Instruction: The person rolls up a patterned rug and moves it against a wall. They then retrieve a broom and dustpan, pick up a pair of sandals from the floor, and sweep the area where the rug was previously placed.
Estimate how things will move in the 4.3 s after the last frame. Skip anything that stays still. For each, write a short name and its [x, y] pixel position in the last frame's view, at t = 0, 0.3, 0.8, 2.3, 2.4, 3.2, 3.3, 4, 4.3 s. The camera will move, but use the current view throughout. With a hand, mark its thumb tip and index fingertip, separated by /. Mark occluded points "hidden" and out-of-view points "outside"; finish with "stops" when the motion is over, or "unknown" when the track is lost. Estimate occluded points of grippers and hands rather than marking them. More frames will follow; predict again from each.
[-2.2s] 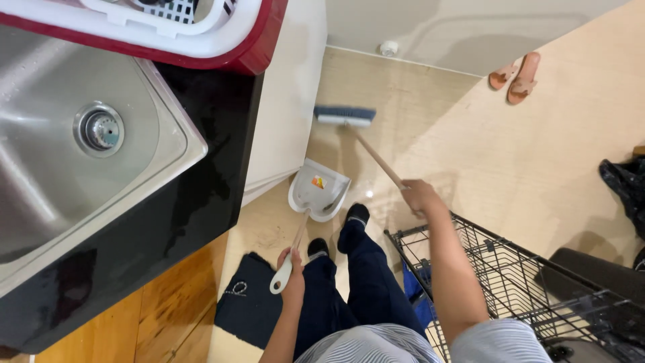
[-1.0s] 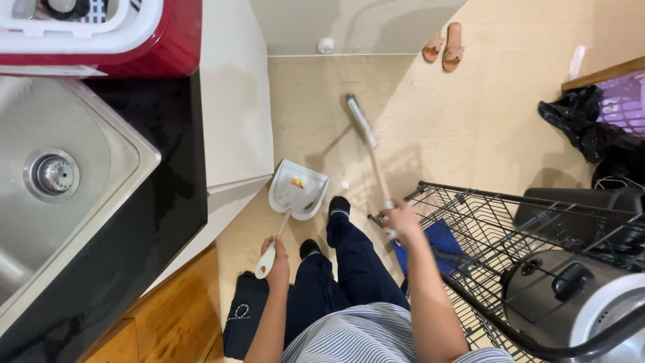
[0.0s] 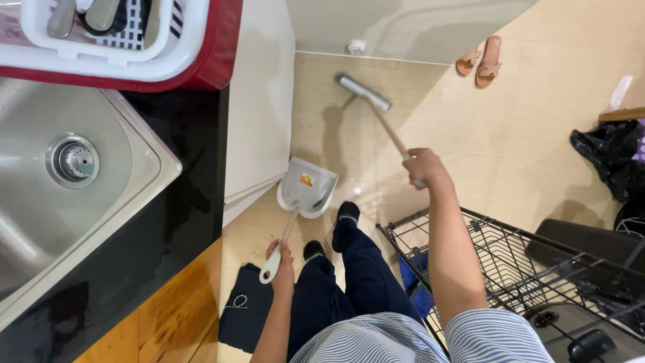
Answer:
broom with blue-gray bristles: [383, 121] [379, 141] [402, 168] [339, 194] [340, 198] [338, 184] [332, 196] [326, 215] [352, 185]
white long-handled dustpan: [303, 196] [305, 195] [300, 206] [287, 211] [287, 209] [279, 218] [278, 218] [274, 224] [278, 225]
left hand: [283, 242]/[282, 241] [291, 242]/[285, 239] [287, 247]/[280, 240] [287, 237]/[281, 231] [286, 237]/[280, 230] [274, 246]/[272, 242] [275, 246]/[271, 242] [269, 252]/[265, 246] [270, 253]/[255, 246]
right hand: [407, 164]/[405, 154] [398, 179]/[393, 172] [406, 208]/[408, 200] [368, 230]/[368, 225] [372, 232]/[370, 223] [364, 226]/[364, 214] [365, 237]/[360, 224] [367, 256]/[363, 240] [385, 235]/[384, 218]

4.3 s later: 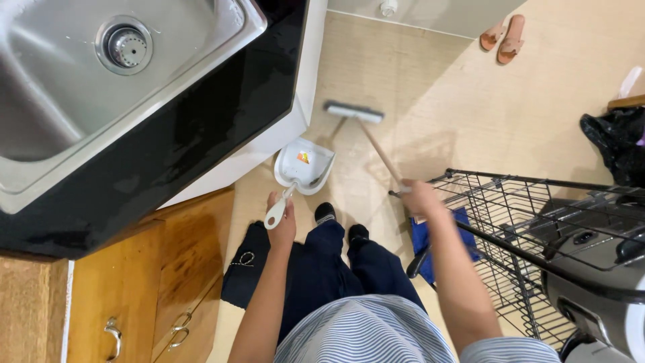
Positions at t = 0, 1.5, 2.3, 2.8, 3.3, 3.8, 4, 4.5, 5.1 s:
broom with blue-gray bristles: [375, 144] [365, 196] [349, 207] [380, 203] [321, 254] [299, 277] [316, 306] [312, 289] [370, 199]
white long-handled dustpan: [300, 173] [306, 200] [295, 205] [302, 221] [296, 306] [285, 322] [279, 325] [269, 302] [271, 258]
left hand: [290, 199]/[276, 192] [294, 221]/[286, 216] [291, 225]/[283, 219] [283, 289]/[276, 281] [302, 353]/[295, 349] [292, 336]/[285, 332] [292, 340]/[284, 336] [290, 333]/[282, 327] [274, 329]/[269, 321]
right hand: [404, 194]/[402, 179] [403, 240]/[395, 222] [399, 256]/[394, 235] [433, 262]/[428, 239] [390, 282]/[377, 260] [353, 297]/[340, 280] [376, 315]/[362, 295] [391, 324]/[378, 294] [394, 250]/[395, 234]

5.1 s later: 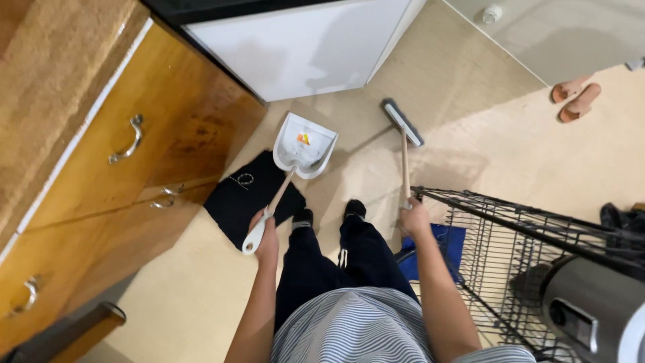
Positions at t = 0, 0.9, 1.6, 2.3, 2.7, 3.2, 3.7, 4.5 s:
broom with blue-gray bristles: [405, 156] [340, 150] [325, 145] [319, 148] [333, 166] [347, 174] [371, 160] [374, 178]
white long-handled dustpan: [300, 155] [272, 175] [264, 181] [258, 192] [256, 187] [270, 177] [293, 166] [293, 169]
left hand: [270, 217]/[266, 210] [244, 231]/[239, 225] [235, 233]/[237, 221] [234, 262]/[238, 259] [235, 257]/[240, 255] [245, 247]/[249, 245] [262, 226]/[266, 225] [256, 236]/[259, 232]
right hand: [401, 208]/[408, 197] [363, 196]/[363, 185] [357, 193]/[355, 178] [349, 197]/[345, 182] [381, 201]/[368, 188] [386, 213]/[378, 200] [394, 210]/[388, 197] [409, 214]/[404, 207]

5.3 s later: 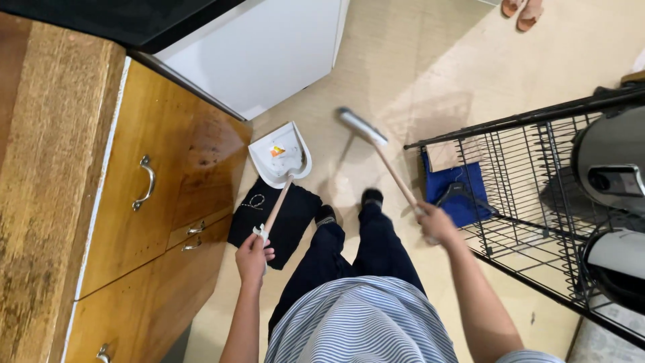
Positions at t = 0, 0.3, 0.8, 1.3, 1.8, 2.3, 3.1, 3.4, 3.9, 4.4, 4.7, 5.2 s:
broom with blue-gray bristles: [387, 163] [369, 189] [347, 197] [381, 170] [370, 162] [349, 141] [374, 166] [400, 145] [401, 166] [418, 150] [390, 173] [395, 170]
white long-handled dustpan: [282, 163] [284, 160] [286, 152] [295, 153] [294, 151] [298, 168] [298, 167] [310, 157] [319, 147] [343, 158] [353, 155] [354, 153]
left hand: [260, 235]/[262, 231] [259, 234]/[260, 228] [254, 229]/[256, 225] [273, 217]/[271, 212] [274, 213]/[273, 209] [280, 229]/[282, 228] [282, 222]/[283, 221] [291, 208]/[289, 206] [296, 192]/[292, 187] [325, 187]/[322, 180] [343, 179]/[339, 175] [343, 179]/[338, 172]
right hand: [416, 214]/[417, 204] [374, 220]/[376, 210] [386, 226]/[378, 221] [422, 208]/[414, 201] [402, 195]/[400, 197] [383, 178]/[377, 179] [405, 191]/[402, 194] [424, 178]/[417, 180] [427, 207]/[420, 209] [438, 219]/[440, 199] [416, 221]/[413, 210] [422, 212]/[419, 206]

